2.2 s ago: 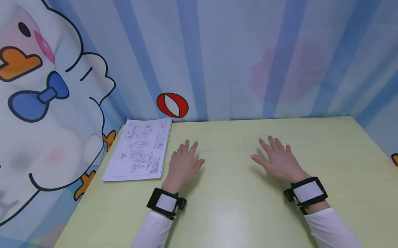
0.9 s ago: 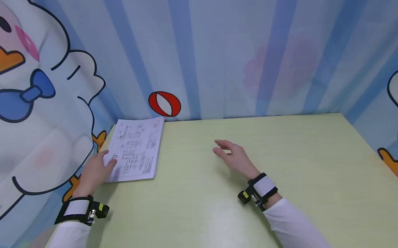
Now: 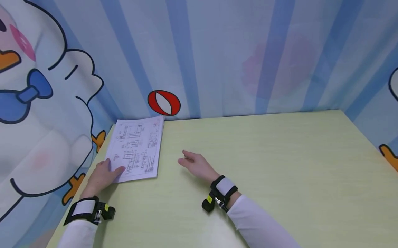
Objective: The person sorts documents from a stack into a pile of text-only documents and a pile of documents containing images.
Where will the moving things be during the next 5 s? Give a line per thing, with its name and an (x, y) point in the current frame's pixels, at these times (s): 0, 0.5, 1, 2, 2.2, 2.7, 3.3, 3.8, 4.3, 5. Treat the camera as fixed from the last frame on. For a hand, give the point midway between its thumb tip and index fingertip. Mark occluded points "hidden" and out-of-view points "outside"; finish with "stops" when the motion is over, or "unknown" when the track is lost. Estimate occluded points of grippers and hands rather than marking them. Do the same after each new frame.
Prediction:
technical drawing sheet: (136, 148) (138, 148) (142, 148) (165, 141) (170, 138) (176, 136) (200, 133) (225, 131) (250, 127) (279, 132)
left hand: (122, 160) (127, 161) (130, 160) (148, 153) (148, 149) (154, 147) (179, 146) (201, 145) (223, 145) (247, 154)
right hand: (183, 152) (174, 155) (165, 157) (185, 149) (191, 148) (199, 145) (223, 144) (247, 144) (271, 139) (299, 142)

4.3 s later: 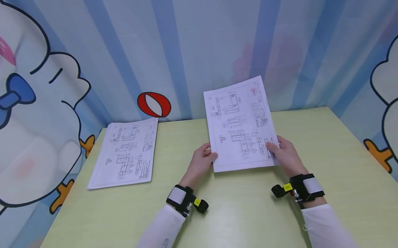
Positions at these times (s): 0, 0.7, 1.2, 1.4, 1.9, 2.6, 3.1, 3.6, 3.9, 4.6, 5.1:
technical drawing sheet: (240, 126) (268, 130) (283, 139) (284, 140) stops
technical drawing sheet: (125, 152) (125, 152) (125, 152) (125, 152) (125, 152) (125, 152) (125, 152) (129, 150) (131, 151) (138, 149) (145, 147)
left hand: (215, 146) (238, 153) (254, 157) (255, 158) (228, 149) (161, 141) (121, 157) (119, 164) (121, 164) (131, 164) (137, 163)
right hand: (261, 138) (288, 140) (305, 146) (305, 147) (292, 135) (227, 138) (195, 147) (168, 156) (161, 156) (158, 156) (170, 152)

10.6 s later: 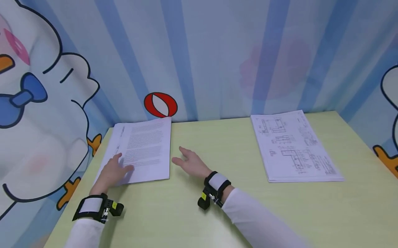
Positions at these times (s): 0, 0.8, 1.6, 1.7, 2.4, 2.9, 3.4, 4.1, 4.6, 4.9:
text-only sheet: (143, 149) (154, 148) (181, 130) (188, 130) (213, 148) stops
technical drawing sheet with red lines: (116, 146) (116, 146) (116, 146) (116, 146) (116, 146) (116, 146) (116, 146) (116, 146) (141, 150) (141, 149)
left hand: (132, 157) (140, 160) (161, 144) (167, 143) (188, 156) (185, 159) (174, 153) (129, 159) stops
right hand: (178, 150) (173, 153) (204, 141) (211, 141) (233, 155) (237, 155) (235, 148) (198, 147) (171, 154) (166, 156)

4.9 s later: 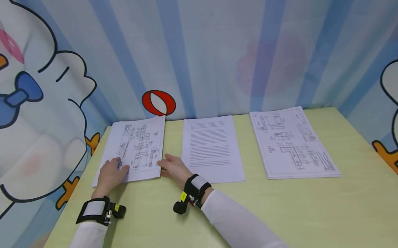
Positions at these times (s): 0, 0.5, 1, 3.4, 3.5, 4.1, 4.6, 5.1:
technical drawing sheet with red lines: (134, 148) (148, 147) (154, 140) (293, 139) stops
left hand: (128, 160) (141, 162) (135, 154) (261, 155) (261, 156) (261, 157) (253, 150) (204, 135)
right hand: (164, 155) (165, 155) (175, 148) (315, 143) (315, 144) (314, 141) (292, 127) (241, 128)

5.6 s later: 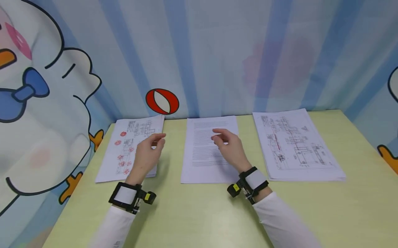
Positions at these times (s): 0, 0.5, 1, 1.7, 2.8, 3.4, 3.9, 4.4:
drawing sheet with red stamps: (132, 146) (132, 146) (132, 146) (137, 147) (144, 146) (140, 146) (152, 143) (156, 140)
left hand: (167, 136) (130, 142) (115, 159) (123, 162) (141, 161) (150, 160) (141, 155) (133, 148)
right hand: (212, 134) (188, 142) (171, 151) (165, 152) (166, 150) (165, 154) (178, 146) (186, 145)

